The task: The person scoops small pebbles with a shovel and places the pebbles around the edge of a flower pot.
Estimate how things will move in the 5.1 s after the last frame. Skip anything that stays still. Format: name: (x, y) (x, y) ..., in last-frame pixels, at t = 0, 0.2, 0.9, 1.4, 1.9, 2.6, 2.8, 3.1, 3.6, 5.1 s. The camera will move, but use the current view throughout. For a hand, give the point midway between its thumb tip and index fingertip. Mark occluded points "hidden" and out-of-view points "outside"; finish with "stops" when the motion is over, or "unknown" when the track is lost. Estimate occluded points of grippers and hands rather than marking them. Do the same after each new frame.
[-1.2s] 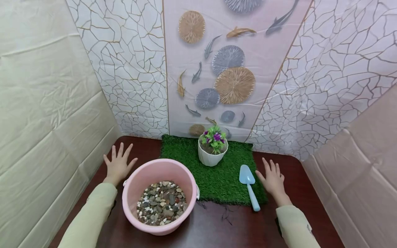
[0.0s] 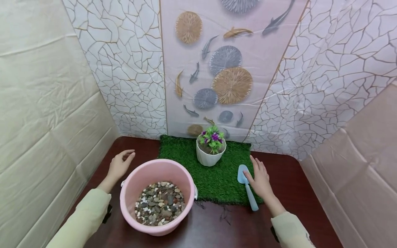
pink bucket of pebbles: (158, 196) (158, 196) (158, 196) (158, 196) (158, 196) (160, 199) (161, 199) (164, 201) (170, 202) (189, 205)
left hand: (139, 151) (141, 154) (147, 164) (148, 166) (148, 169) (148, 173) (148, 173) (150, 174) (156, 174) (173, 176)
right hand: (250, 162) (247, 164) (240, 170) (244, 174) (243, 174) (240, 174) (241, 174) (242, 174) (245, 174) (253, 188)

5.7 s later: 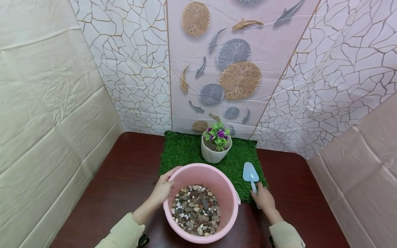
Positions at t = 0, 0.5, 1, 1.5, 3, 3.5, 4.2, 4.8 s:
pink bucket of pebbles: (201, 203) (208, 204) (216, 205) stops
light blue shovel: (252, 183) (252, 182) (252, 182) (252, 182) (254, 166) (250, 163) (239, 176) (233, 196)
left hand: (183, 175) (189, 175) (196, 175) (198, 175) (198, 175) (199, 174) (203, 173) (210, 175)
right hand: (257, 188) (257, 188) (257, 190) (259, 190) (262, 174) (261, 172) (252, 184) (248, 201)

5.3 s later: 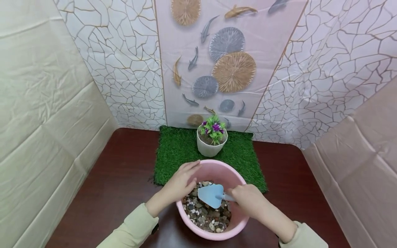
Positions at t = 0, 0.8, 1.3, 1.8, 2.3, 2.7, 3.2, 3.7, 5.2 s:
light blue shovel: (220, 196) (210, 195) (209, 194) (209, 193) (205, 200) (207, 199) (209, 197) (213, 196) (230, 183)
right hand: (236, 199) (227, 197) (228, 195) (224, 193) (223, 200) (223, 198) (226, 197) (230, 197) (244, 185)

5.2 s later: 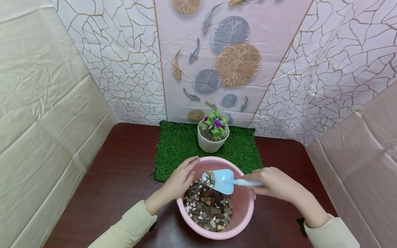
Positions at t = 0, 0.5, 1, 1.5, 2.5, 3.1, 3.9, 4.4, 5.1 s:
light blue shovel: (233, 182) (238, 174) (243, 166) (247, 158) (250, 149) (250, 145) (245, 144) (250, 145) (244, 141)
right hand: (247, 184) (254, 176) (259, 168) (262, 161) (263, 153) (262, 148) (257, 147) (262, 149) (256, 143)

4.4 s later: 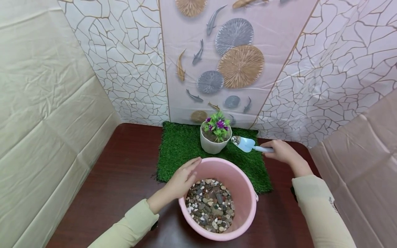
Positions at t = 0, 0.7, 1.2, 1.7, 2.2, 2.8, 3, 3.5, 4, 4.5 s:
light blue shovel: (253, 147) (247, 142) (244, 140) (239, 137) (237, 135) (241, 135) (244, 136) (249, 143) (249, 151) (237, 172)
right hand: (265, 151) (259, 145) (255, 142) (252, 140) (249, 138) (256, 138) (259, 140) (263, 146) (264, 155) (254, 174)

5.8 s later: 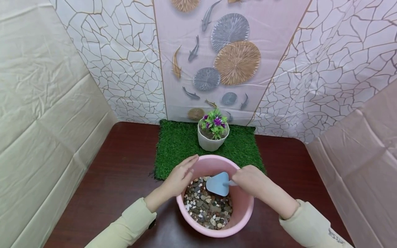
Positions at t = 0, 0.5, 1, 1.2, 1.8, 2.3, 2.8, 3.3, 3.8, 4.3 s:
light blue shovel: (224, 184) (221, 185) (218, 184) (213, 185) (213, 187) (213, 188) (210, 188) (212, 187) (211, 187) (214, 185)
right hand: (238, 184) (235, 183) (232, 182) (228, 183) (228, 186) (228, 190) (226, 190) (228, 188) (228, 189) (230, 186)

